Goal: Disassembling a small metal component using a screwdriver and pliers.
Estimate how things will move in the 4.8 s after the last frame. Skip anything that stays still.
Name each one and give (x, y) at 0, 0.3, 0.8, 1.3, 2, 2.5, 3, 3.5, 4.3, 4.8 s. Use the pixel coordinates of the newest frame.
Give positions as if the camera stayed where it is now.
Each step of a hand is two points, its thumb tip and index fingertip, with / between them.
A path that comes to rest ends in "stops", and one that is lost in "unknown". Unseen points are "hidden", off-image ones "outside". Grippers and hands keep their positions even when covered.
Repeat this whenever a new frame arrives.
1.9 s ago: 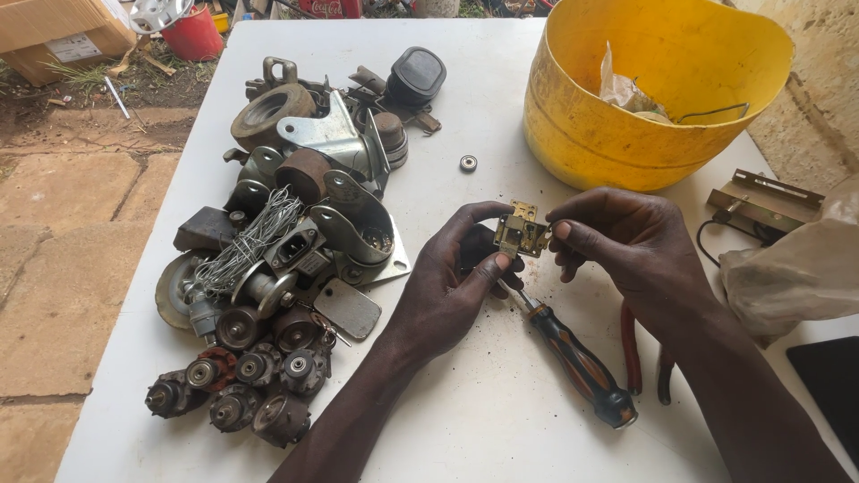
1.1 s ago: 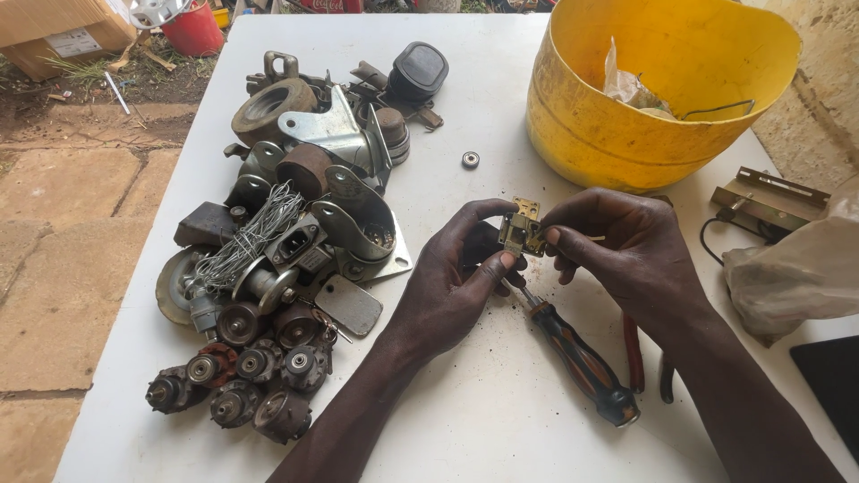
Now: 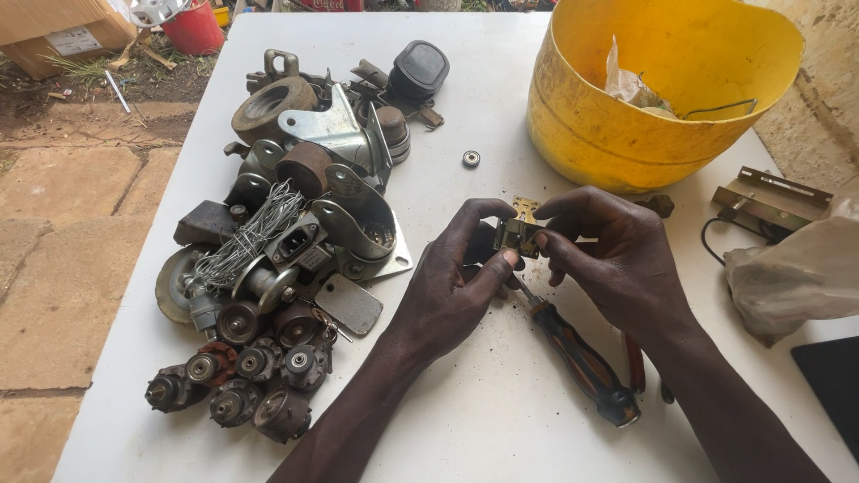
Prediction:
small brass lock mechanism: (518, 237) (507, 241) (503, 239) (503, 241) (502, 247) (504, 242) (501, 241) (501, 239) (502, 237) (512, 241)
small brass lever with wire spring: (533, 240) (523, 243) (520, 243) (520, 244) hidden hidden hidden hidden (516, 245) (529, 244)
left hand: (512, 251)/(518, 222) (512, 252)/(515, 235) (507, 248)/(510, 230) (511, 255)/(514, 233) (515, 265)/(516, 241) (517, 257)/(523, 233) (508, 255)/(520, 227) (502, 243)/(515, 227) (500, 241)/(513, 224) (503, 246)/(518, 231)
right hand: (534, 239)/(533, 219) (526, 243)/(522, 225) (528, 248)/(521, 224) (526, 245)/(524, 238) (524, 246)/(518, 244) (531, 242)/(529, 239) (518, 248)/(516, 240) (516, 247)/(509, 231) (520, 248)/(516, 235) (532, 239)/(535, 239)

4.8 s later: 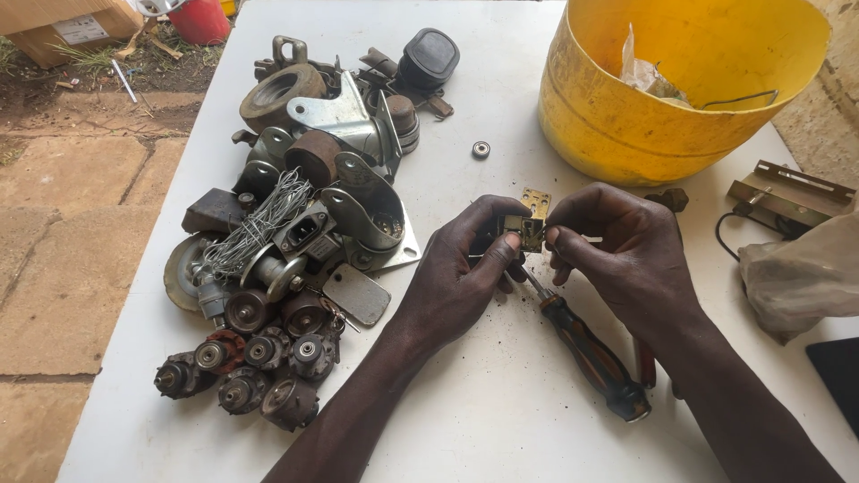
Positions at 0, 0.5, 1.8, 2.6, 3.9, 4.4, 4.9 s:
left hand: (515, 238)/(530, 223) (513, 245)/(532, 228) (514, 247)/(528, 231) (517, 253)/(536, 238) (507, 258)/(528, 228) (530, 259)/(527, 214) (529, 257)/(528, 216)
right hand: (544, 231)/(546, 231) (539, 239)/(540, 236) (528, 242)/(529, 242) (531, 245)/(533, 246) (544, 231)/(531, 225) (541, 246)/(533, 213) (539, 250)/(530, 212)

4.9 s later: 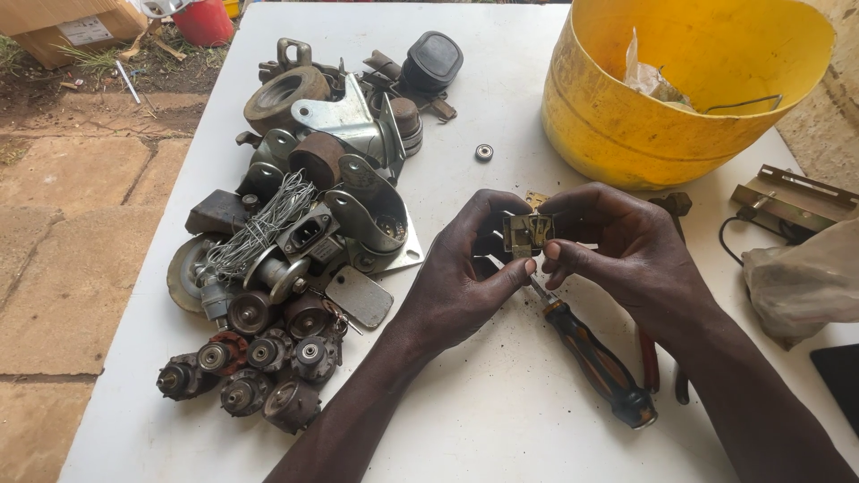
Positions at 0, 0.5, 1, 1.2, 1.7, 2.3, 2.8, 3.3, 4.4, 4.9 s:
small brass lock mechanism: (528, 232) (526, 233) (529, 227) (529, 226) (526, 223) (524, 223) (525, 223) (527, 223) (521, 249) (521, 245)
left hand: (532, 261)/(531, 220) (531, 262)/(530, 217) (534, 257)/(535, 207) (532, 257)/(534, 209) (531, 254)/(531, 207) (529, 253)/(527, 206) (525, 253)/(531, 205) (531, 254)/(528, 207) (510, 233)/(507, 243) (511, 226)/(511, 240)
right hand: (542, 253)/(533, 216) (541, 255)/(536, 215) (546, 251)/(536, 212) (544, 252)/(537, 212) (538, 247)/(538, 209) (537, 249)/(539, 210) (534, 252)/(537, 214) (540, 249)/(540, 212) (532, 269)/(520, 229) (537, 262)/(527, 223)

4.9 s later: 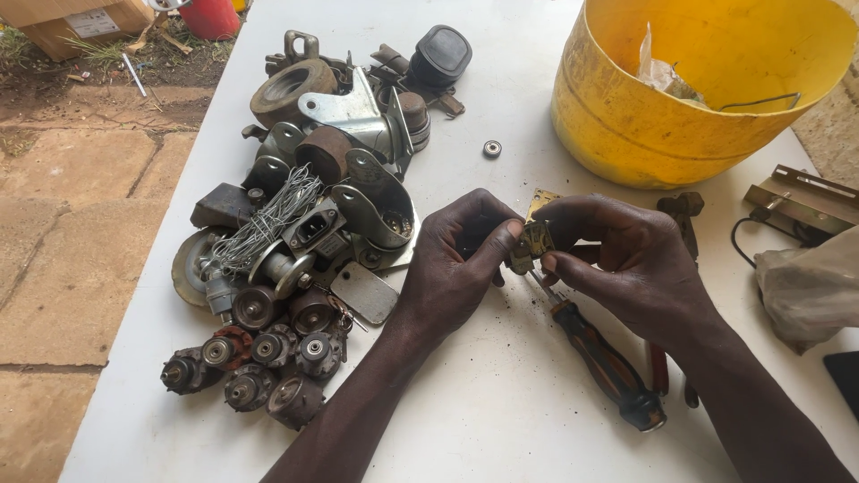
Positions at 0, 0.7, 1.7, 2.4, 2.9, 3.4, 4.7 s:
small brass lock mechanism: (530, 243) (532, 246) (532, 243) (533, 220) (526, 222) (519, 221) (517, 220)
left hand: (521, 223)/(520, 238) (518, 227)/(525, 232) (517, 221)/(522, 233) (518, 227)/(528, 212) (517, 225)/(524, 214) (507, 223)/(518, 216) (507, 221)/(517, 215)
right hand: (546, 260)/(536, 221) (541, 269)/(536, 224) (545, 262)/(538, 221) (549, 240)/(560, 207) (546, 238)/(531, 213) (540, 250)/(521, 216) (551, 251)/(513, 205)

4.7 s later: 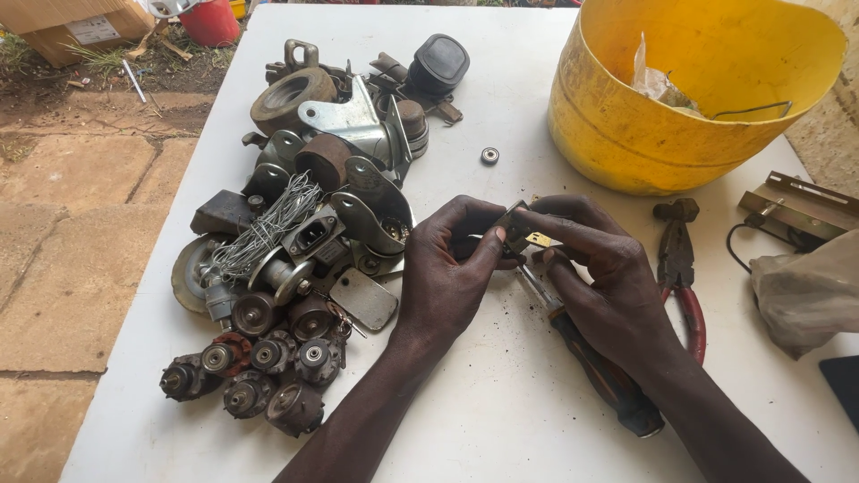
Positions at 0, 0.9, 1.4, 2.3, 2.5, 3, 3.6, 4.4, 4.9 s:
small brass lock mechanism: (514, 227) (523, 231) (534, 229) (535, 225) (533, 224) (534, 223) (525, 251) stops
left hand: (504, 227)/(514, 221) (533, 258)/(535, 211) (536, 255)/(534, 213) (530, 250)/(540, 200) (538, 250)/(535, 200) (540, 247)/(537, 203) (511, 235)/(516, 239) (511, 224)/(515, 235) (505, 235)/(515, 237)
right hand: (549, 257)/(510, 211) (542, 251)/(523, 218) (543, 250)/(541, 210) (540, 250)/(541, 206) (541, 247)/(540, 205) (542, 248)/(538, 210) (530, 271)/(520, 231) stops

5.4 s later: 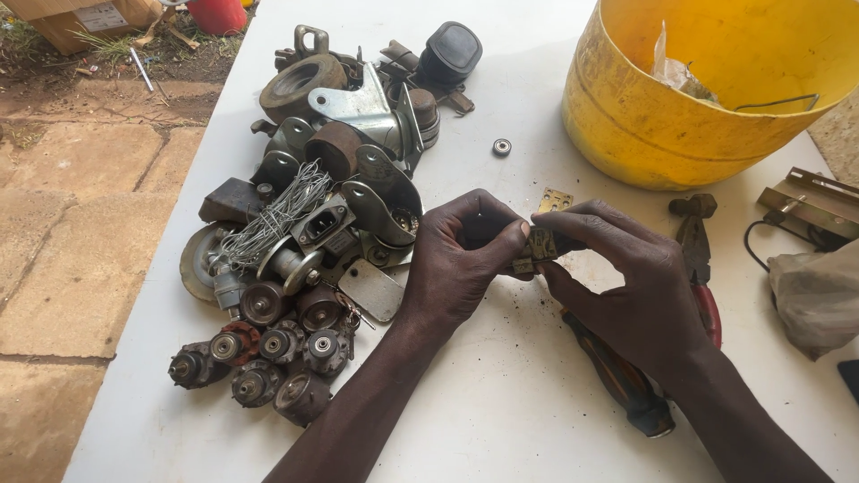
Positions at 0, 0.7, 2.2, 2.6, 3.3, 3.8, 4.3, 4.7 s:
small brass lock mechanism: (536, 248) (529, 246) (532, 238) (539, 225) (490, 211) (489, 209) (491, 209) (496, 216)
black and orange screwdriver: (604, 358) (604, 358) (604, 358) (604, 358) (604, 358) (628, 307) (626, 307) (624, 320)
left hand: (528, 226)/(522, 232) (524, 221)/(515, 237) (508, 219)/(524, 226) (531, 233)/(540, 209) (510, 208)/(509, 193) (492, 213)/(500, 190) (491, 211)/(505, 177) (501, 208)/(508, 186)
right hand: (544, 266)/(532, 224) (536, 268)/(532, 223) (544, 263)/(539, 214) (545, 256)/(552, 208) (563, 250)/(579, 266) (570, 258)/(586, 289) (602, 293)/(599, 287) (594, 302)/(594, 293)

